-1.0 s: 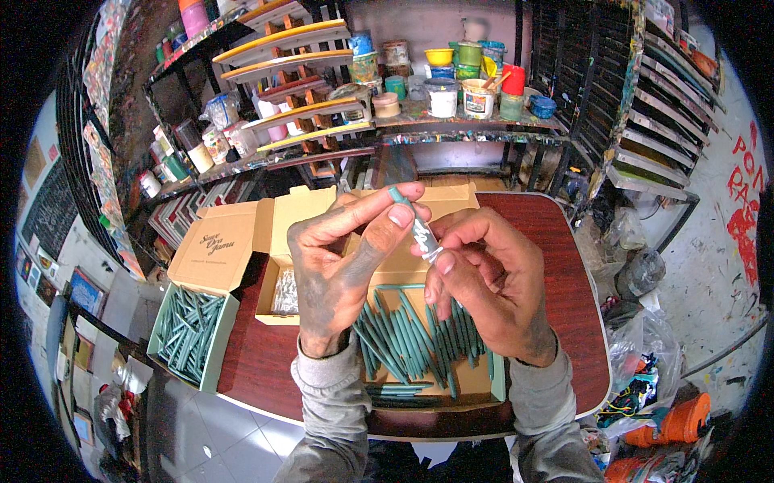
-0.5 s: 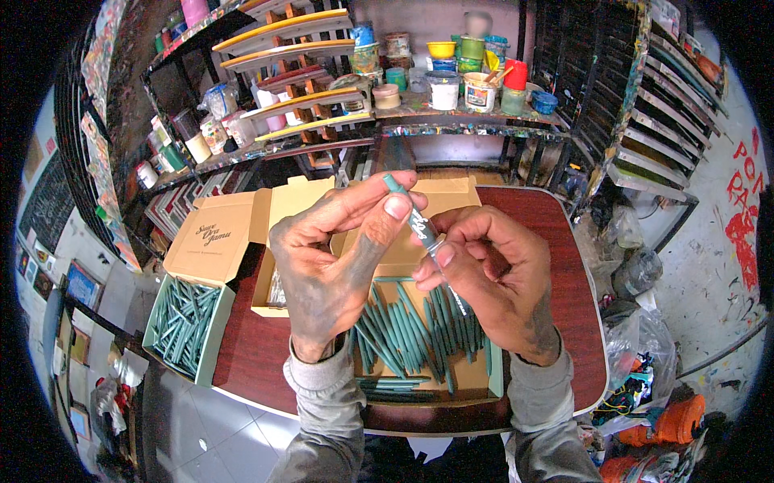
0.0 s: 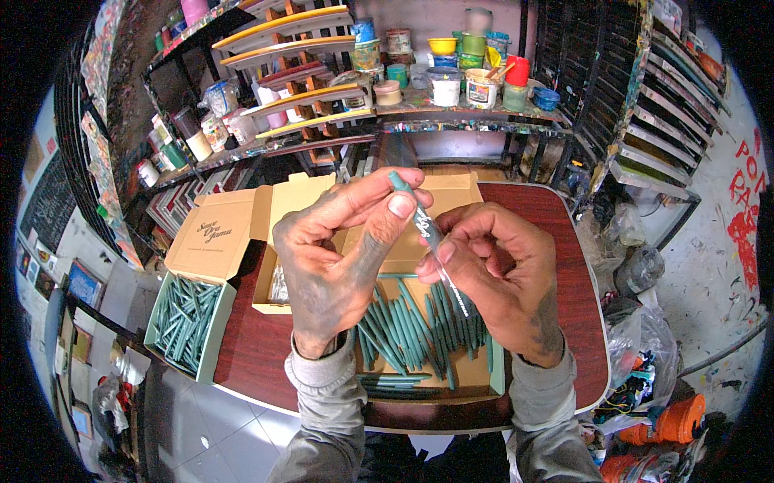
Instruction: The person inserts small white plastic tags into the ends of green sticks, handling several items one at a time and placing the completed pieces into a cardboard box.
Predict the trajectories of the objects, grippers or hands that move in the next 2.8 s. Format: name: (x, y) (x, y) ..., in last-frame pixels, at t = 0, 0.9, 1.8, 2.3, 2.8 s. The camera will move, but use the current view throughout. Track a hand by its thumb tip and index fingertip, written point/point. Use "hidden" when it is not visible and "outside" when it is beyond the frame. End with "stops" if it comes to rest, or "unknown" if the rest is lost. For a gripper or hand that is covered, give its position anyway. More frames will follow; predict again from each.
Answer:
green pen-like stick: (426, 227) (426, 229) (443, 216) (434, 220) (421, 218)
small white plastic tag wrapper: (452, 287) (458, 295) (474, 296) (458, 298) (440, 291)
left hand: (404, 203)/(403, 175) (408, 207)/(407, 176) (441, 243)/(412, 152) (423, 219)/(402, 154) (426, 212)/(397, 158)
right hand: (440, 253)/(442, 242) (443, 249)/(451, 250) (465, 244)/(471, 245) (450, 254)/(458, 253) (439, 257)/(453, 247)

